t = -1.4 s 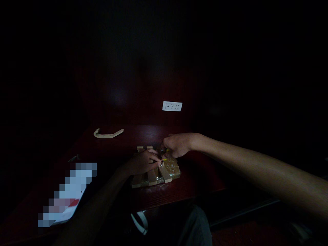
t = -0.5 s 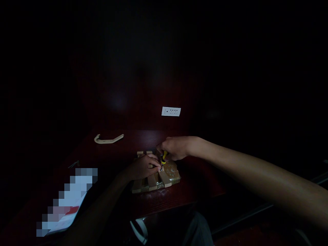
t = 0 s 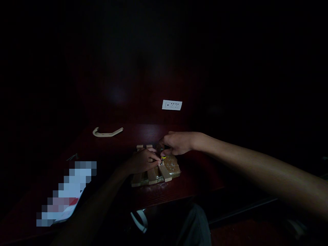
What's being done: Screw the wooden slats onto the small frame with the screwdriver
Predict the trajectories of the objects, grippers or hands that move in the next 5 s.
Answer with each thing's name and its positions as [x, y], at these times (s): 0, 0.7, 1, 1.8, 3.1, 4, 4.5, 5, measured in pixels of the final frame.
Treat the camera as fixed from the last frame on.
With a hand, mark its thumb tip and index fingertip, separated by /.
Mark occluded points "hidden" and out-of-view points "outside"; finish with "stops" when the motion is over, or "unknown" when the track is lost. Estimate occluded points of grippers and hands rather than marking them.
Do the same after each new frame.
right hand: [163, 156]/[164, 153] [170, 159]/[160, 150] [166, 156]/[164, 154] [165, 159]/[168, 154] [171, 158]/[161, 151] [163, 146]/[160, 148] [169, 143]/[158, 142] [169, 147]/[161, 145]

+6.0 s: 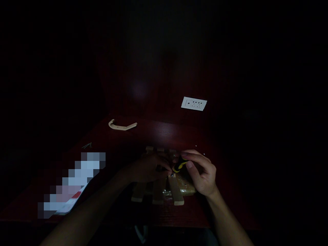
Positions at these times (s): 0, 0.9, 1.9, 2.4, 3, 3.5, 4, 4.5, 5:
right hand: [188, 162]/[181, 157] [184, 164]/[189, 157] [181, 167]/[184, 156] [180, 170]/[185, 163] [182, 171]/[186, 163] [182, 172]/[188, 164] [184, 171]/[187, 165] [187, 172]/[189, 165] [183, 169]/[187, 163]

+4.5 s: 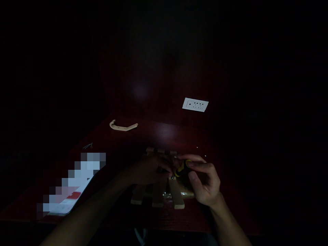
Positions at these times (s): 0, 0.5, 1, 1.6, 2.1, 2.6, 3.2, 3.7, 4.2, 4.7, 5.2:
yellow and black screwdriver: [182, 168] [181, 168] [180, 169] [176, 168] [180, 169] [179, 167] [177, 169] [177, 168] [177, 169] [178, 168] [175, 167]
right hand: [188, 174]/[190, 167] [184, 171]/[187, 166] [187, 172]/[186, 165] [183, 169]/[182, 163] [182, 176]/[176, 169] [180, 174]/[181, 167] [175, 171]/[180, 169] [179, 173]/[181, 170] [180, 181]/[173, 165] [179, 173]/[183, 168] [184, 174]/[174, 167]

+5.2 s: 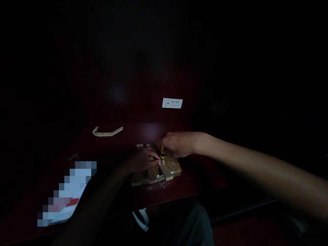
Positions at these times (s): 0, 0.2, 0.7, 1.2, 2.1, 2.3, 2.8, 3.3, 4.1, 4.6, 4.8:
yellow and black screwdriver: [162, 152] [163, 153] [165, 152] [165, 153] [164, 152] [164, 152] [164, 152] [163, 152] [167, 149] [170, 149] [170, 148]
left hand: [161, 161]/[162, 163] [161, 161]/[162, 163] [161, 161]/[163, 163] [161, 161]/[163, 164] [160, 161]/[162, 160] [160, 161]/[163, 163] [157, 162]/[165, 161] [157, 159]/[166, 159] [156, 157]/[167, 155] [159, 149]/[159, 149] [158, 149]/[153, 151]
right hand: [170, 154]/[162, 152] [166, 154]/[163, 152] [169, 158]/[164, 150] [170, 156]/[162, 151] [170, 156]/[162, 152] [170, 157]/[162, 151] [165, 157]/[160, 155] [169, 155]/[162, 153] [171, 152]/[164, 150] [176, 152]/[171, 149] [171, 151]/[168, 148]

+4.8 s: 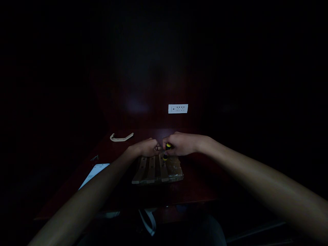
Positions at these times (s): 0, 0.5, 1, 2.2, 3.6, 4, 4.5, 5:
yellow and black screwdriver: [167, 151] [164, 152] [164, 152] [164, 153] [164, 155] stops
left hand: [160, 153]/[156, 155] [159, 152]/[159, 153] [155, 154]/[159, 150] [160, 164]/[164, 161] [158, 163]/[160, 167] stops
right hand: [167, 154]/[165, 151] [162, 153]/[161, 152] [163, 154]/[162, 153] [166, 155]/[165, 154] [163, 157]/[164, 156] [162, 161]/[159, 154] [157, 156]/[163, 153] [163, 158]/[163, 157]

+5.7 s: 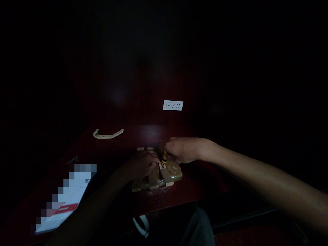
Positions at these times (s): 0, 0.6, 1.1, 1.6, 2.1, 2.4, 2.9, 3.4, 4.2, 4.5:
left hand: [155, 163]/[163, 166] [156, 163]/[162, 166] [155, 163]/[161, 166] [155, 162]/[157, 168] [156, 163]/[160, 167] stops
right hand: [169, 160]/[166, 158] [166, 158]/[164, 157] [172, 163]/[162, 156] [159, 159]/[165, 156] [161, 159]/[164, 155] [160, 161]/[162, 153] [161, 158]/[166, 152] [160, 157]/[165, 152] [161, 157]/[164, 153] [162, 156]/[163, 152]

